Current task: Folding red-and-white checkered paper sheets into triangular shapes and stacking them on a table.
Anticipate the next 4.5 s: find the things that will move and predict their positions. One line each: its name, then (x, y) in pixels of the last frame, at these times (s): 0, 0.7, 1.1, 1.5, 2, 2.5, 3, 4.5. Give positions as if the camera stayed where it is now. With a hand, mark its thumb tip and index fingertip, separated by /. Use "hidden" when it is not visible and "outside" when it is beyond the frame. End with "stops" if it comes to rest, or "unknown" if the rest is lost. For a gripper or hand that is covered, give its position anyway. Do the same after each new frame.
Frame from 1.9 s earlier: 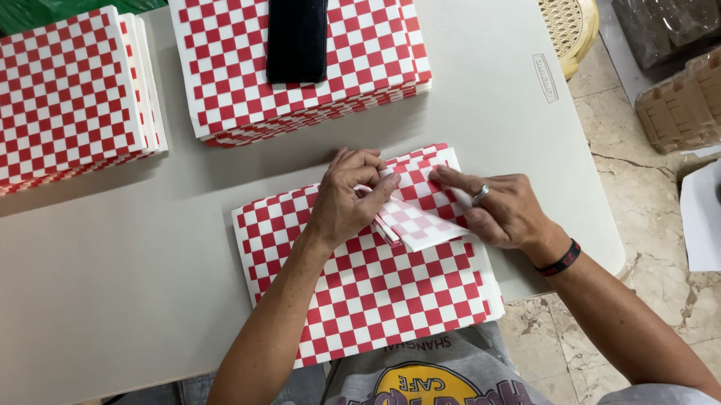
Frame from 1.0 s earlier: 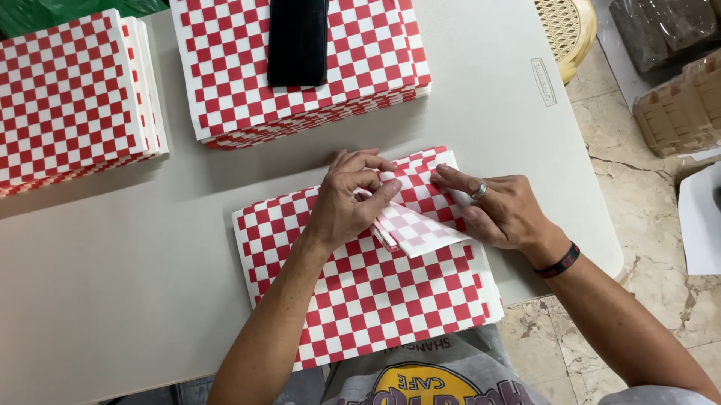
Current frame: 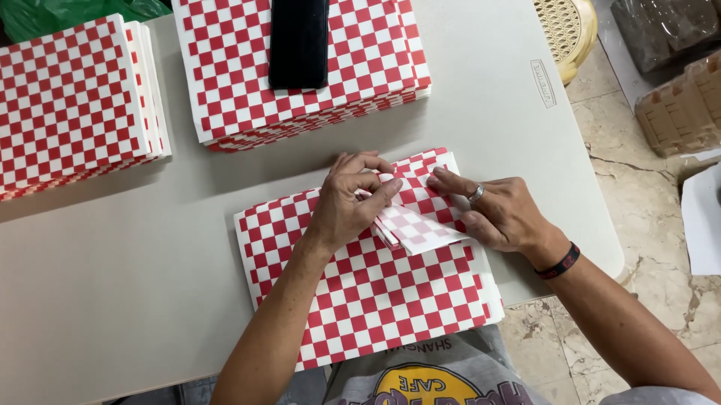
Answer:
left hand: (399, 185)/(386, 205) (395, 181)/(386, 208) (399, 185)/(386, 204) (398, 182)/(386, 205) (400, 187)/(385, 204) (400, 191)/(384, 209) (403, 192)/(384, 209) (406, 192)/(404, 194)
right hand: (469, 216)/(436, 173) (476, 207)/(451, 163) (474, 179)/(474, 135) (437, 171)/(430, 167) (435, 171)/(432, 171) (434, 170)/(434, 175) (436, 172)/(436, 175) (440, 167)/(441, 175)

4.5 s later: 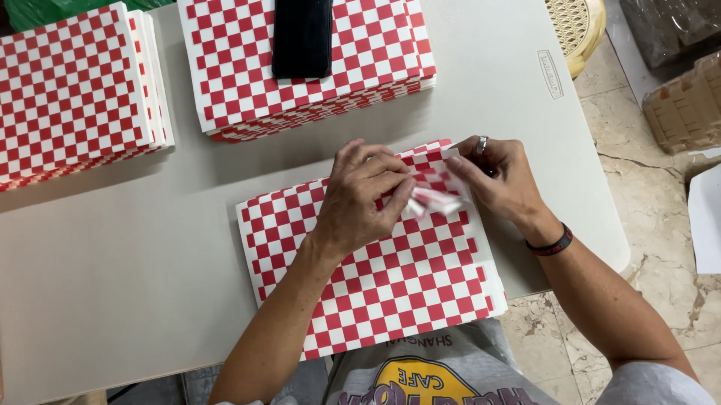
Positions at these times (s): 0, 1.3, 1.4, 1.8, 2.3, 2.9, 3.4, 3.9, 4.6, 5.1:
left hand: (412, 182)/(409, 185) (417, 192)/(406, 159) (397, 184)/(395, 200) (406, 190)/(393, 198) (419, 189)/(417, 185) (413, 193)/(402, 200) (426, 189)/(423, 187) (418, 213)/(416, 215) (317, 195)/(287, 145) (299, 277)/(253, 240)
right hand: (446, 157)/(447, 165) (443, 158)/(448, 168) (443, 161)/(446, 167) (441, 162)/(448, 168) (441, 166)/(449, 173) (441, 167)/(453, 177) (440, 169)/(454, 179) (442, 169)/(447, 172) (437, 178)/(435, 156) (432, 178)/(432, 144)

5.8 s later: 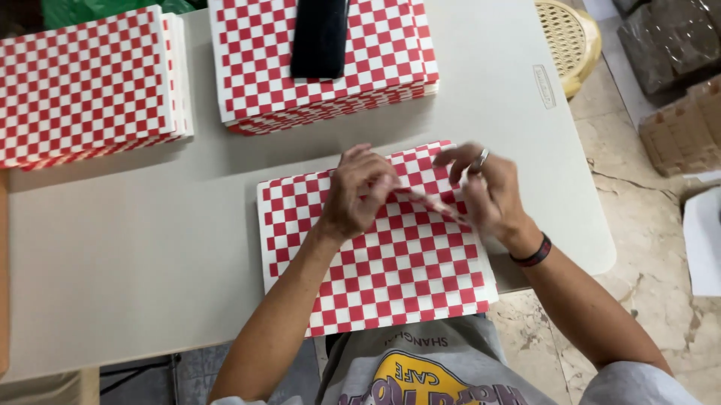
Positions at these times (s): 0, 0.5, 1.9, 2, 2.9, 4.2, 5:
left hand: (388, 178)/(394, 192) (402, 186)/(384, 192) (406, 171)/(392, 189) (405, 172)/(387, 190) (401, 166)/(389, 190) (398, 165)/(387, 172) (389, 159)/(383, 186)
right hand: (464, 179)/(433, 163) (431, 162)/(445, 119) (458, 182)/(437, 147) (460, 182)/(436, 148) (469, 175)/(448, 137) (482, 174)/(457, 137) (479, 171)/(453, 136)

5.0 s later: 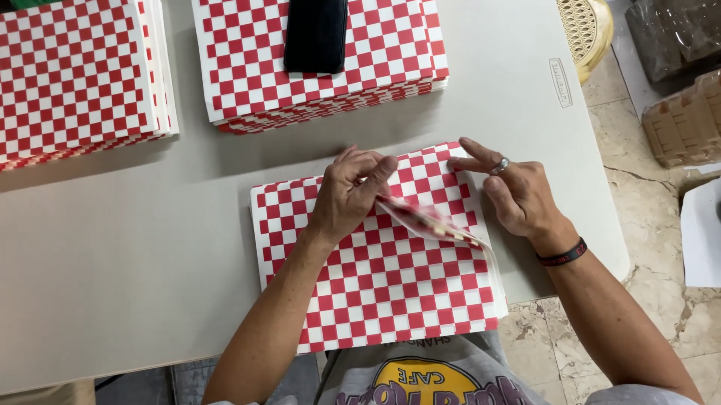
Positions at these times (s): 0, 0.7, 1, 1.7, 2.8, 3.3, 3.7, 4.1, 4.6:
left hand: (394, 165)/(387, 194) (412, 184)/(398, 166) (411, 186)/(405, 165) (419, 194)/(423, 186) (405, 211)/(407, 208) (422, 199)/(425, 181) (411, 203)/(412, 197) (428, 199)/(422, 172) (387, 167)/(393, 206)
right hand: (492, 180)/(464, 140) (463, 171)/(462, 145) (455, 166)/(453, 176) (447, 179)/(459, 190) (459, 177)/(457, 181) (446, 189)/(454, 197) (453, 180)/(457, 191) (450, 194)/(454, 208) (483, 196)/(457, 158)

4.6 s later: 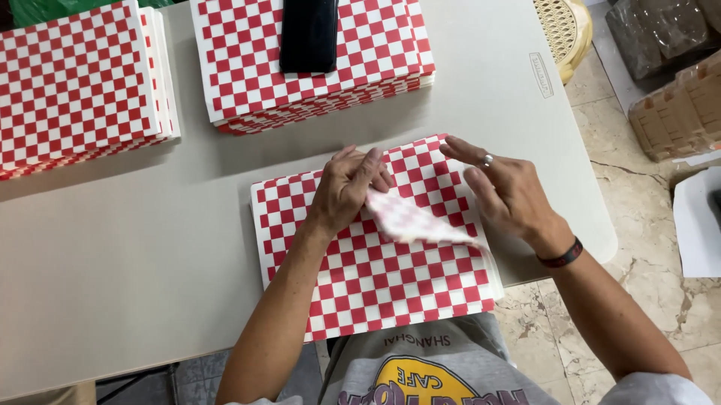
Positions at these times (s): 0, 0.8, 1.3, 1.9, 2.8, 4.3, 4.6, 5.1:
left hand: (379, 153)/(387, 192) (396, 175)/(380, 188) (384, 153)/(388, 185) (402, 173)/(385, 174) (389, 156)/(379, 187) (395, 160)/(380, 183) (393, 156)/(380, 183) (398, 162)/(378, 182)
right hand: (470, 174)/(444, 141) (484, 166)/(454, 129) (488, 165)/(455, 129) (485, 176)/(450, 137) (483, 172)/(452, 135) (496, 169)/(470, 128) (474, 175)/(450, 136) (455, 159)/(458, 129)

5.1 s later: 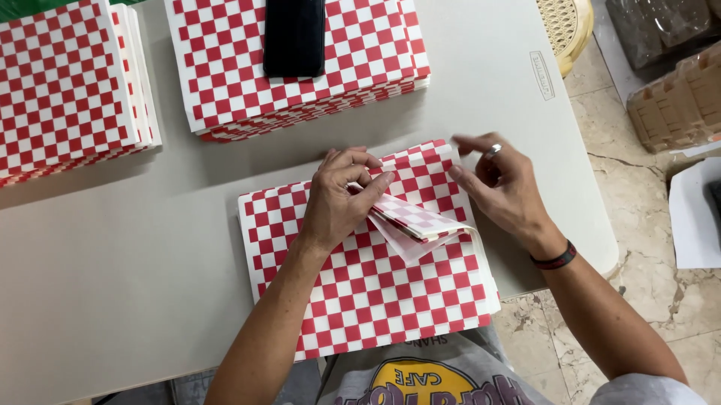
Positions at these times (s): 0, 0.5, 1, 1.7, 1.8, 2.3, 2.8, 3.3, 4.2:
left hand: (391, 177)/(371, 197) (393, 186)/(388, 174) (404, 197)/(401, 178) (395, 208)/(391, 202) (387, 214)/(384, 217) (406, 203)/(395, 186) (394, 195)/(377, 226) (400, 204)/(400, 197) (401, 198)/(392, 186)
right hand: (452, 171)/(455, 139) (435, 171)/(441, 179) (433, 185)/(452, 194) (446, 171)/(447, 182) (440, 171)/(445, 182) (432, 184)/(442, 193) (436, 178)/(442, 188) (435, 182)/(439, 192) (433, 183)/(447, 195)

